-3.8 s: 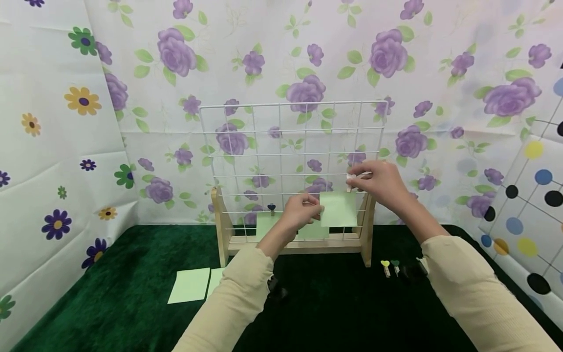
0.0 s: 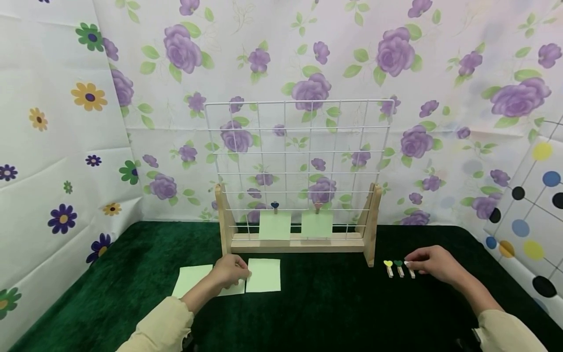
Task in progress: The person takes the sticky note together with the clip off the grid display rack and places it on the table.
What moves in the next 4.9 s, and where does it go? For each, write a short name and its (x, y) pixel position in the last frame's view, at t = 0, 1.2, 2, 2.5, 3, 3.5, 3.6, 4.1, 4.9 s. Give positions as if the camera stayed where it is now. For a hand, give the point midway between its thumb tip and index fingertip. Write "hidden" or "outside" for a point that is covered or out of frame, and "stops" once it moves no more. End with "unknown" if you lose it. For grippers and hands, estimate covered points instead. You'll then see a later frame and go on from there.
left hand: (247, 270) (240, 266) (240, 241) (249, 233) (254, 223) (254, 220) (254, 221) (259, 218) (261, 220)
right hand: (400, 260) (402, 253) (374, 233) (346, 227) (322, 218) (303, 214) (298, 214) (279, 206) (270, 201)

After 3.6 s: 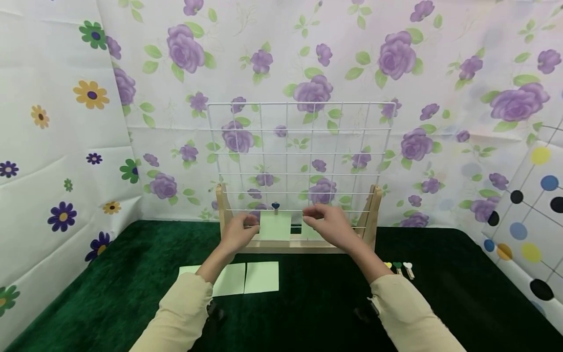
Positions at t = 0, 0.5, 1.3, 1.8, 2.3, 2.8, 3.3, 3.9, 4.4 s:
light green sticky note: (275, 226) (275, 226) (275, 226) (276, 225) (275, 226) (275, 226) (276, 227) (275, 230) (274, 238)
dark blue heart clip: (275, 207) (275, 207) (274, 206) (274, 207) (274, 207) (275, 207) (277, 206) (289, 210) (303, 218)
right hand: (299, 214) (280, 207) (271, 201) (269, 204) (270, 205) (270, 207) (273, 204) (282, 207) (296, 216)

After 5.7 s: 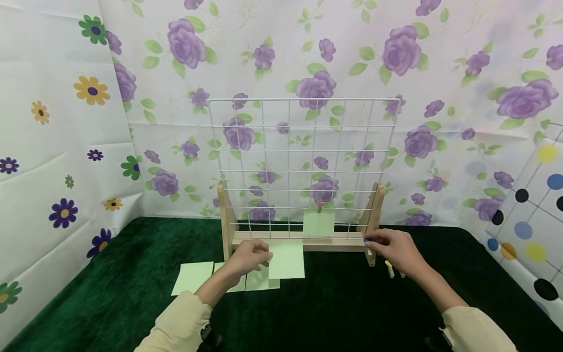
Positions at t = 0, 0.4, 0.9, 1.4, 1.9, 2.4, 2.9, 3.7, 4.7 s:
light green sticky note: (286, 259) (293, 264) (299, 271) (299, 271) (299, 272) stops
dark blue heart clip: (369, 244) (382, 249) (405, 252) (421, 262) (423, 267) stops
left hand: (269, 252) (276, 256) (282, 261) (282, 263) (282, 263) (280, 260) (280, 259) (279, 250) (293, 228)
right hand: (359, 238) (373, 242) (395, 246) (410, 253) (412, 260) (412, 260) (413, 256) (401, 241) (357, 227)

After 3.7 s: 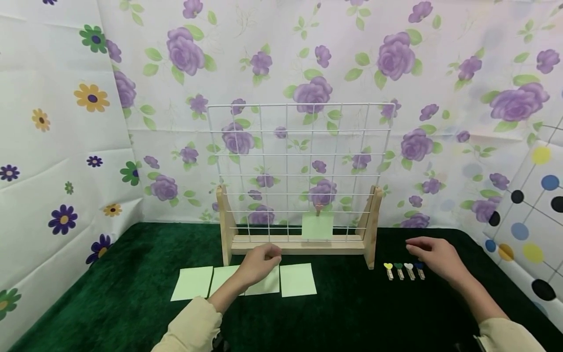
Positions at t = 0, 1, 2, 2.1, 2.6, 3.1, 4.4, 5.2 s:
left hand: (278, 253) (292, 232) (292, 220) (294, 220) (299, 219) (301, 220) stops
right hand: (399, 243) (355, 229) (325, 209) (323, 209) (318, 207) (314, 206) (310, 206) (311, 201)

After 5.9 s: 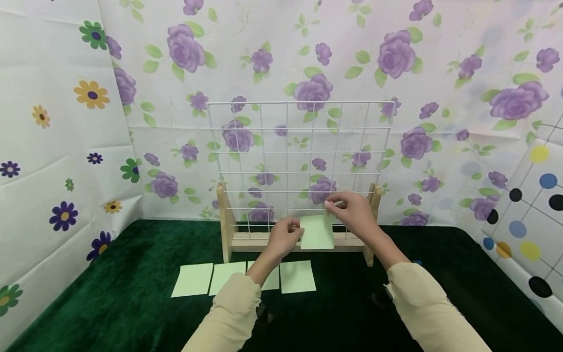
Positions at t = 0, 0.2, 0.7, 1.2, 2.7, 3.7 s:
light green sticky note: (317, 232) (317, 237) (323, 251) (329, 262) (336, 273) (334, 274)
pink heart clip: (327, 207) (332, 210) (348, 222) (363, 235) (418, 256) (428, 266)
left hand: (300, 226) (299, 232) (305, 245) (310, 257) (315, 267) (310, 261)
right hand: (322, 203) (326, 206) (342, 216) (356, 230) (408, 248) (418, 258)

